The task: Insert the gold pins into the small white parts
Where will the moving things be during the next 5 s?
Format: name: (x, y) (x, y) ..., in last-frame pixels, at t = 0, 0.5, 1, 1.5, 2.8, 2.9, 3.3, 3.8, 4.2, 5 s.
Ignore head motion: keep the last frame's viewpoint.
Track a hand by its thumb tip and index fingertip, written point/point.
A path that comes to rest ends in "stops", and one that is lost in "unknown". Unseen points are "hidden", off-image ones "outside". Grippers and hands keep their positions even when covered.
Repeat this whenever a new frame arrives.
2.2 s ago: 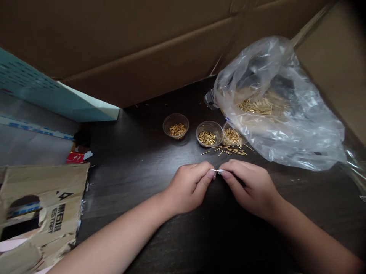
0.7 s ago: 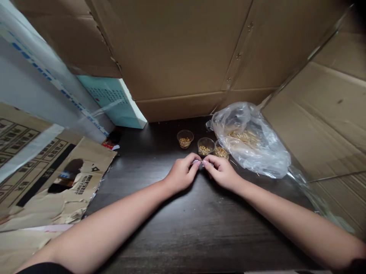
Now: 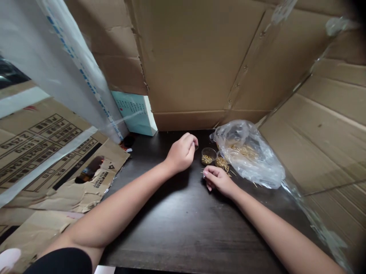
small white part: hidden hidden hidden (181, 141) (188, 161) (189, 163) (194, 175) stops
small white part: (204, 174) (204, 174) (205, 172) (206, 171) (220, 171) (227, 177) (226, 182) (223, 186) (217, 183) (211, 172)
thin gold pin: (202, 172) (201, 173) (203, 170) (204, 169) (217, 170) (224, 179) (224, 184) (219, 188) (213, 184) (209, 172)
left hand: (194, 144)/(198, 146) (189, 151)/(192, 149) (188, 149)/(190, 147) (196, 138)/(194, 140) (201, 159)/(206, 161) (206, 162)/(210, 160) (220, 179)/(222, 175) (219, 175)/(219, 173) (215, 173)/(214, 170) (207, 172)/(208, 173)
right hand: (204, 172)/(206, 178) (202, 171)/(205, 178) (203, 169)/(205, 176) (206, 168)/(206, 174) (219, 171)/(214, 176) (226, 175)/(220, 180) (225, 183)/(220, 186) (224, 187)/(217, 190) (220, 186)/(212, 186) (211, 172)/(209, 178)

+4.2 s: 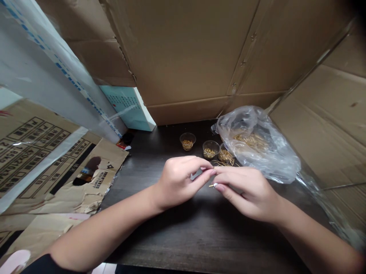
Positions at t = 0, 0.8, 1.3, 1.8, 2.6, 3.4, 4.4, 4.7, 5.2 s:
small white part: (191, 176) (191, 171) hidden hidden (201, 166) (211, 171) (208, 174) (208, 175) (206, 179)
small white part: (216, 185) (211, 170) (209, 166) (213, 163) (217, 163) (217, 164) hidden hidden hidden
thin gold pin: (212, 186) (208, 169) (206, 165) (209, 162) (212, 162) (212, 163) (209, 165) (208, 167) (209, 174)
left hand: (214, 173)/(213, 170) (207, 169)/(208, 170) (207, 174)/(205, 173) (207, 174)/(207, 169) (208, 165)/(207, 164) (213, 172)/(210, 175) (211, 171)/(210, 175) (211, 174)/(206, 179) (212, 177)/(208, 179)
right hand: (219, 188)/(210, 189) (210, 169)/(209, 175) (209, 166)/(208, 171) (212, 164)/(212, 169) (217, 162)/(216, 169) (217, 165)/(215, 171) (211, 167)/(210, 171) (209, 167)/(212, 174) (211, 173)/(217, 179)

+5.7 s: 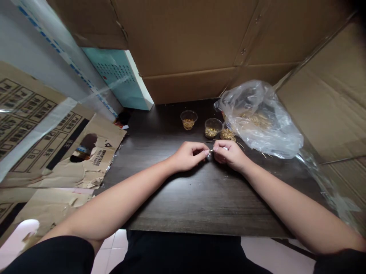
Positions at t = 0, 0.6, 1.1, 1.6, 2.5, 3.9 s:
small white part: (208, 155) (204, 151) (205, 151) (206, 154) (205, 155) (199, 146)
small white part: (215, 151) (218, 148) (211, 149) (210, 153) (208, 152) hidden
left hand: (210, 153)/(209, 158) (207, 150)/(207, 154) (206, 150)/(207, 155) (204, 154)/(204, 160) (206, 153)/(207, 158) (206, 145)/(205, 149)
right hand: (212, 147)/(217, 154) (210, 147)/(216, 155) (211, 150)/(214, 156) (211, 153)/(215, 160) (210, 151)/(213, 159) (215, 147)/(207, 144)

